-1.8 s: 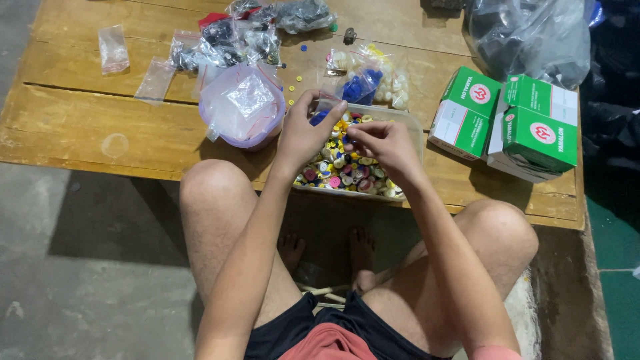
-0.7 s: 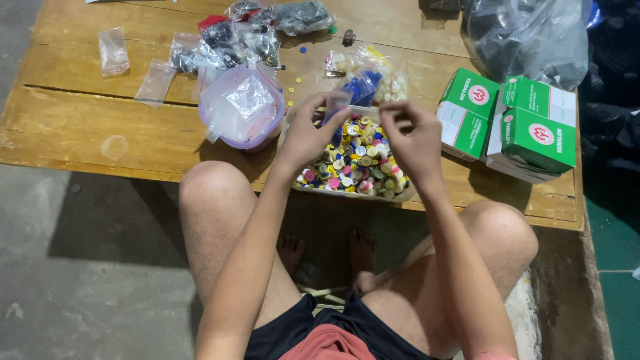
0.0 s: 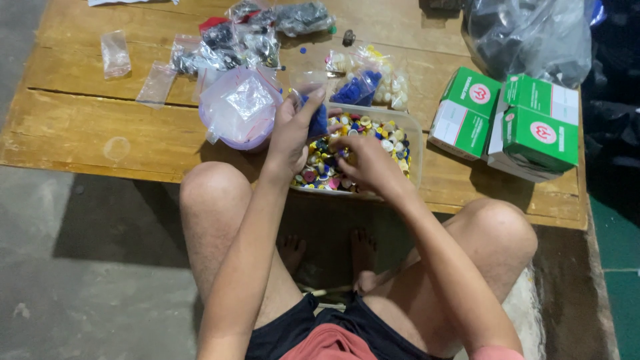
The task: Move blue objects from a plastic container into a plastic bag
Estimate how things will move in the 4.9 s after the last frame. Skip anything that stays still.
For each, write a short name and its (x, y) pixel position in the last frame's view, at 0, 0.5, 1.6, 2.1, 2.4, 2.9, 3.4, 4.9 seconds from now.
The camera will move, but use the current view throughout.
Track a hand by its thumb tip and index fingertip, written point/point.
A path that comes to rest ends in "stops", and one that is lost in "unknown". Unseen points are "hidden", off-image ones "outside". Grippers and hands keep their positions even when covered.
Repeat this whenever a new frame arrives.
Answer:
small clear zip bag of blue buttons: (315, 108) (319, 113) (324, 109) (342, 123) (343, 123) (343, 123) (333, 119) (314, 115)
left hand: (324, 88)/(318, 87) (328, 89)/(320, 90) (344, 104)/(329, 94) (355, 133)/(355, 111) (355, 136)/(356, 112) (357, 135)/(359, 111) (340, 96)/(332, 92) (320, 89)/(312, 95)
right hand: (338, 161)/(332, 150) (328, 172)/(336, 159) (367, 126)/(358, 120) (369, 121)/(359, 104) (367, 122)/(359, 107) (366, 123)/(359, 105) (373, 145)/(359, 129) (350, 127)/(349, 113)

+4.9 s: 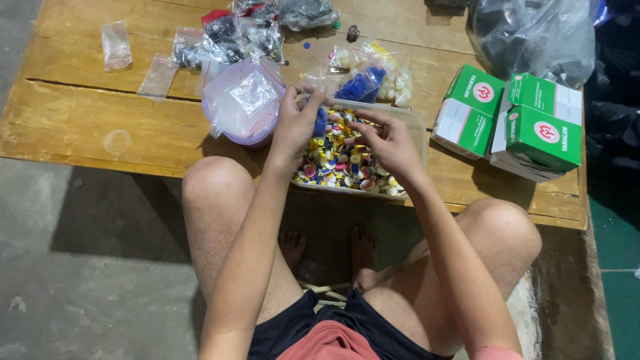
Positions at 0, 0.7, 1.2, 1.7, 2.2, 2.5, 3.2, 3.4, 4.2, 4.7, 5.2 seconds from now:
small clear zip bag of blue buttons: (318, 112) (317, 108) (317, 105) (319, 106) (321, 107) (321, 108) (324, 112) (333, 113) (356, 114) (326, 109) (325, 111)
left hand: (325, 86)/(316, 92) (305, 81)/(326, 89) (309, 78)/(318, 81) (315, 77)/(321, 85) (315, 76)/(330, 90) (315, 76)/(329, 90) (327, 82)/(329, 88) (341, 94)/(330, 84) (373, 124)/(367, 91) (309, 74)/(338, 78) (316, 75)/(336, 85)
right hand: (354, 125)/(353, 111) (338, 166)/(335, 152) (377, 135)/(376, 126) (365, 137)/(346, 127) (341, 164)/(334, 156) (343, 161)/(338, 156) (338, 154)/(335, 149) (348, 131)/(348, 125) (386, 102)/(377, 98) (356, 146)/(356, 140) (362, 135)/(355, 127)

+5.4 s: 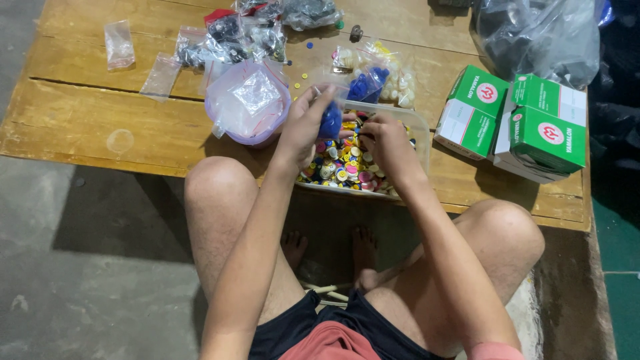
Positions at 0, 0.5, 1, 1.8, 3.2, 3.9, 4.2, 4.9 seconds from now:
small clear zip bag of blue buttons: (330, 112) (336, 114) (337, 112) (333, 108) (328, 109) (330, 111) (332, 112) (353, 118)
blue button: hidden hidden hidden hidden hidden hidden (352, 123) (372, 111)
left hand: (335, 85)/(338, 89) (344, 89)/(347, 89) (333, 86)/(349, 93) (325, 80)/(340, 84) (339, 93)/(322, 82) (343, 99)/(325, 85) (347, 101)/(330, 86) (365, 130)/(367, 105)
right hand: (361, 139)/(358, 135) (376, 137)/(372, 125) (370, 131)/(367, 128) (375, 119)/(368, 115) (330, 152)/(327, 147) (329, 149)/(328, 144) (354, 127)/(353, 120) (376, 115)/(375, 111)

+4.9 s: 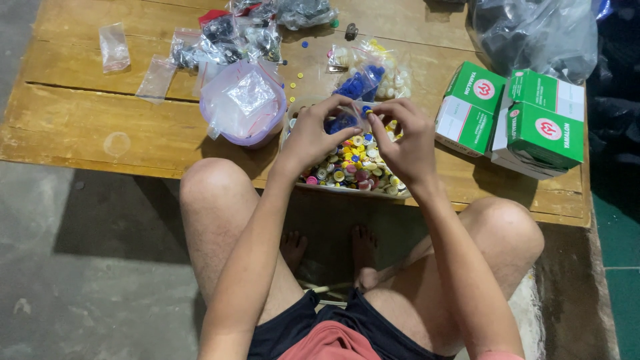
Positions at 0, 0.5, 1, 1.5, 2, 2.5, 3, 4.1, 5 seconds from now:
small clear zip bag of blue buttons: (347, 118) (349, 113) (327, 101) (328, 104) (327, 106) (329, 108) (327, 107) (330, 108) (348, 118)
left hand: (359, 129)/(360, 104) (362, 124)/(362, 96) (329, 82)/(328, 71) (334, 85)/(330, 73) (334, 88)/(328, 75) (336, 89)/(329, 75) (336, 88)/(327, 75) (340, 92)/(332, 77) (359, 136)/(360, 101)
right hand: (370, 114)/(369, 110) (383, 107)/(380, 105) (361, 163)/(360, 157) (362, 143)/(355, 134) (337, 147)/(330, 143) (332, 152)/(326, 147) (342, 136)/(343, 129) (328, 158)/(325, 153) (372, 107)/(365, 102)

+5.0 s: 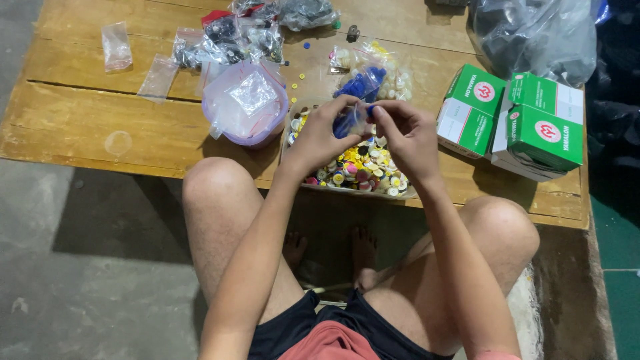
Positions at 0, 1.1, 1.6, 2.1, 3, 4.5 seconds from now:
small clear zip bag of blue buttons: (351, 120) (325, 104) (327, 103) (326, 104) (323, 99) (320, 99)
left hand: (362, 137)/(363, 102) (324, 76)/(332, 78) (331, 79)/(333, 78) (330, 79)/(333, 79) (333, 83)/(335, 80) (347, 98)/(324, 82)
right hand: (374, 109)/(368, 104) (370, 141)/(365, 138) (353, 138)/(344, 130) (354, 125)/(350, 119) (341, 125)/(338, 120) (332, 141)/(330, 130)

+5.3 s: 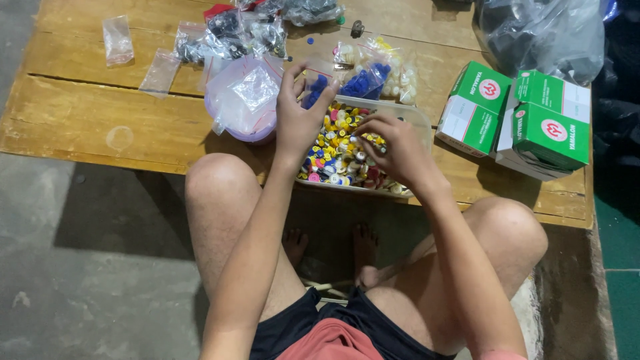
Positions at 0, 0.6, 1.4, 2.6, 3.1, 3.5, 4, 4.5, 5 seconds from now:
small clear zip bag of blue buttons: (317, 88) (319, 91) (318, 92) (322, 95) (323, 95) (323, 95) (340, 111) (354, 124) (334, 106)
left hand: (335, 83)/(313, 64) (340, 83)/(326, 70) (337, 79)/(331, 74) (337, 82)/(336, 79) (339, 81)/(337, 79) (340, 83)/(336, 81) (363, 114)/(349, 90) (368, 141)/(367, 108) (356, 92)/(349, 93)
right hand: (357, 140)/(354, 135) (367, 130)/(354, 119) (369, 157)/(378, 163) (343, 143)/(341, 140) (341, 147)/(335, 139) (341, 139)/(338, 129) (369, 124)/(371, 118) (376, 122)/(378, 113) (376, 152)/(381, 142)

